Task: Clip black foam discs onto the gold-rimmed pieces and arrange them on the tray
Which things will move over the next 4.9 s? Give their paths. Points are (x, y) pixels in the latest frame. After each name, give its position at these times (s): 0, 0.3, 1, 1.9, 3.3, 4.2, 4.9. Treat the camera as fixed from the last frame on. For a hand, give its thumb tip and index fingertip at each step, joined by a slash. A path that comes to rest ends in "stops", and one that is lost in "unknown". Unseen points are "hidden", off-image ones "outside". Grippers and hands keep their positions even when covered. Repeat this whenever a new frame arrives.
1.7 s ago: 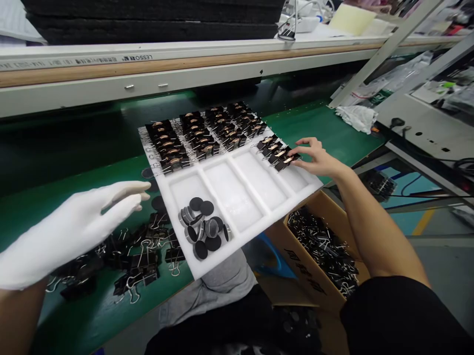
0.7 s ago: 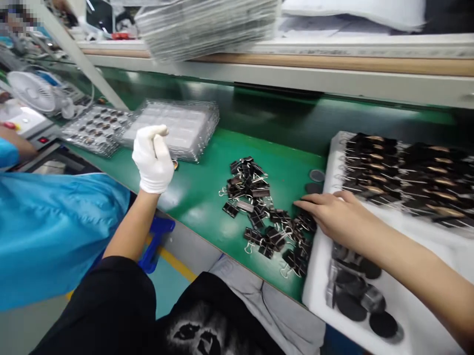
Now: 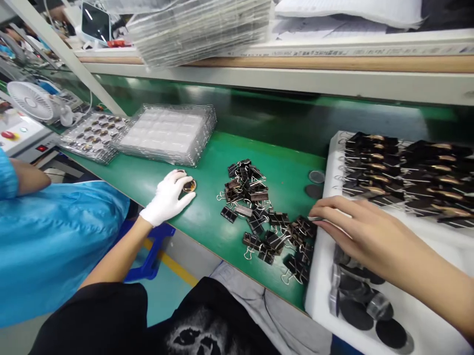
gold-rimmed round piece: (190, 185) (214, 186) (208, 178) hidden (374, 224) (400, 207) (431, 202)
gold-rimmed round piece: hidden hidden (200, 190) (211, 188) stops
black foam disc: hidden hidden (361, 226) (353, 217) (377, 228) (408, 212) (442, 209)
black binder clip: hidden hidden hidden hidden (371, 203) (375, 210) (416, 223)
left hand: (193, 192)/(192, 178) (215, 195)/(215, 174) (214, 188)/(210, 177) (350, 222)/(341, 195) (363, 208)/(312, 209) (355, 219)/(318, 209) (289, 243)/(290, 223)
right hand: (318, 221)/(312, 218) (331, 230)/(325, 226) (366, 231)/(359, 220) (359, 225)/(361, 197) (375, 233)/(373, 219) (399, 218)/(406, 204) (435, 204)/(415, 205)

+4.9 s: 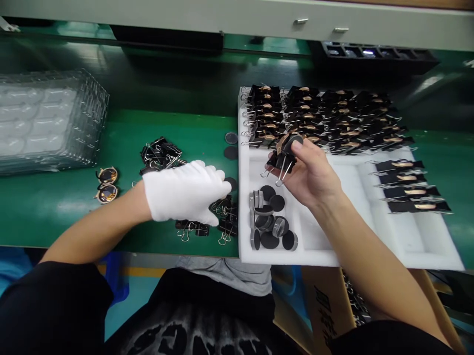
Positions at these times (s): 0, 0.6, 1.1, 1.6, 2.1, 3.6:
gold-rimmed round piece: (287, 141) (261, 174) (262, 177) (278, 159) (281, 174) (341, 192)
black foam disc: (293, 144) (277, 163) (264, 179) (279, 160) (282, 178) hidden
black binder clip: (283, 161) (248, 189) (252, 194) (296, 165) (297, 175) (364, 194)
black binder clip: hidden (249, 163) (249, 168) (251, 153) (263, 180) (298, 191)
left hand: (215, 213)/(212, 195) (241, 147)/(215, 167) (250, 178)/(211, 177) (243, 163)/(210, 167) (255, 188)/(223, 193) (247, 180)/(244, 176)
right hand: (286, 142)/(283, 146) (260, 180)/(257, 173) (255, 184)/(252, 177) (264, 168)/(273, 162) (272, 190)/(274, 185) (310, 198)/(306, 188)

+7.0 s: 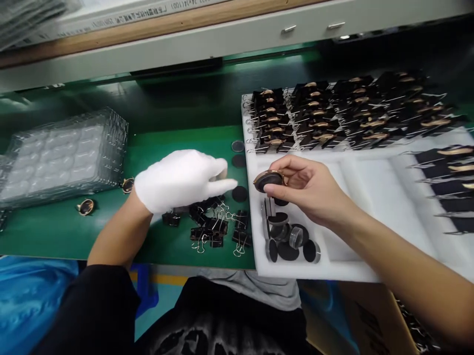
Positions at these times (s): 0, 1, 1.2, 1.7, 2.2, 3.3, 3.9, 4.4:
gold-rimmed round piece: (268, 179) (273, 188) (276, 187) (296, 163) (293, 174) (288, 174) (277, 192) (301, 166)
black foam disc: (270, 182) (276, 190) (274, 190) (297, 165) (296, 176) (291, 175) (278, 194) (302, 167)
black binder clip: hidden (265, 171) (264, 170) (261, 166) (274, 185) (286, 194) (275, 208) (323, 171)
black binder clip: hidden hidden hidden hidden hidden (229, 190) (262, 180) (268, 170)
left hand: (238, 189)/(219, 185) (250, 164)/(227, 186) (259, 182)/(223, 189) (251, 180)/(221, 186) (265, 199)/(233, 202) (227, 171)/(207, 182) (257, 188)/(226, 191) (259, 182)/(229, 189)
right hand: (260, 193)/(270, 176) (269, 201)/(275, 183) (264, 203)/(270, 184) (287, 173)/(290, 158) (284, 186)/(285, 174) (285, 177)/(276, 176) (270, 201)/(262, 196) (287, 178)/(288, 167)

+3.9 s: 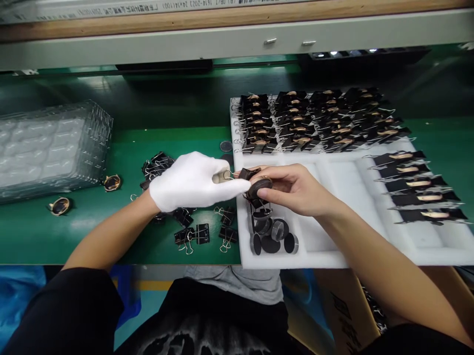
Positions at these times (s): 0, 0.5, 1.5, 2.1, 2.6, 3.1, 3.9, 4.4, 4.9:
gold-rimmed round piece: (259, 185) (280, 163) (280, 178) (260, 165) (254, 174) (280, 191) (451, 226) (446, 233) (446, 233)
black foam disc: (260, 188) (282, 165) hidden hidden hidden hidden hidden hidden hidden
black binder clip: (258, 201) (299, 169) (298, 174) (276, 164) (270, 171) (298, 191) outside hidden hidden
black binder clip: (247, 177) (252, 167) (259, 181) (243, 167) (240, 174) (253, 193) (407, 222) hidden hidden
left hand: (241, 184)/(213, 187) (244, 178)/(215, 185) (256, 191)/(236, 189) (247, 167)/(234, 182) (243, 178)/(227, 192) unknown
right hand: (253, 195)/(246, 191) (269, 175)/(270, 166) (270, 181)/(272, 183) (272, 190)/(269, 131) (258, 185)/(256, 169) (289, 199)/(281, 194) (448, 231)/(438, 218) (335, 211)/(319, 200) (263, 199)/(253, 196)

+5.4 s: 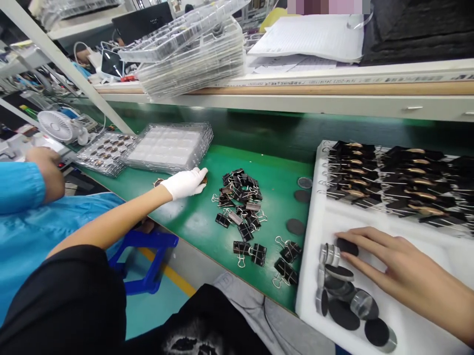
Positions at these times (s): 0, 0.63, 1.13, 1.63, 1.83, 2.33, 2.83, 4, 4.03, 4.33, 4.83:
gold-rimmed round piece: (201, 180) (322, 199) (326, 213) (337, 218) (341, 221) (345, 222) (349, 228) (372, 210) (373, 210) (372, 212) (377, 213)
black foam disc: (347, 247) (341, 214) (346, 212) (344, 219) (344, 222) (344, 225) (347, 232) (373, 216) (373, 216) (373, 216) (387, 216)
black binder clip: hidden hidden hidden hidden hidden hidden (340, 209) (348, 211) (348, 211) (348, 212) (373, 229)
black binder clip: hidden (286, 266) (286, 266) (286, 266) (286, 266) (286, 266) (286, 266) (286, 266) (286, 266) (286, 266) (304, 243)
left hand: (204, 184)/(205, 174) (308, 203)/(342, 175) (314, 215)/(352, 187) (323, 222)/(362, 200) (312, 215)/(307, 198) (308, 218)/(281, 214) (335, 221)/(295, 207) (338, 222)/(299, 212) (338, 222)/(299, 213) (339, 222)/(299, 216) (289, 264)/(274, 260)
right hand: (346, 252)/(334, 240) (339, 216)/(339, 200) (351, 217)/(351, 207) (325, 224)/(327, 203) (338, 220)/(333, 213) (344, 222)/(342, 218) (343, 232)/(344, 223) (370, 211)/(365, 209) (369, 212)/(365, 209) (371, 211)/(364, 209) (385, 204)/(373, 208)

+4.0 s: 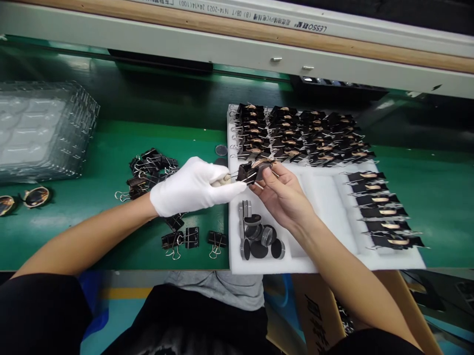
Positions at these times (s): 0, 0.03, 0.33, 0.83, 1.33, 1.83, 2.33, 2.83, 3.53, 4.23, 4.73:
gold-rimmed round piece: (261, 168) (262, 168) (262, 169) (265, 170) (246, 192) (251, 186) (258, 194) (260, 200) (261, 201) (252, 185) (252, 184)
black foam disc: (264, 172) (264, 172) (264, 172) (271, 170) (249, 195) (253, 188) (258, 195) (262, 202) hidden hidden hidden
black binder clip: (247, 174) (247, 174) (248, 174) (264, 183) (243, 210) (249, 204) (271, 196) (271, 203) (273, 205) (265, 189) (267, 188)
black binder clip: (217, 239) (217, 239) (217, 239) (225, 213) (235, 181) (236, 176) (246, 188) (247, 197) (249, 201) (241, 191) (239, 191)
left hand: (241, 187)/(210, 189) (242, 187)/(211, 190) (243, 186)/(213, 191) (218, 237)/(204, 242) (235, 169)/(208, 193) (234, 183)/(200, 183) (233, 190)/(203, 189) (240, 205)/(210, 204) (240, 207)/(210, 204) (241, 195)/(217, 197) (241, 193)/(223, 195)
right hand: (261, 169)/(259, 168) (260, 170)/(259, 167) (261, 169)/(258, 168) (267, 160)/(263, 165) (243, 198)/(239, 192) (248, 186)/(243, 184) (249, 207)/(248, 198) (256, 213)/(253, 212) (253, 216)/(257, 217) (254, 204)/(255, 156) (251, 199)/(248, 190)

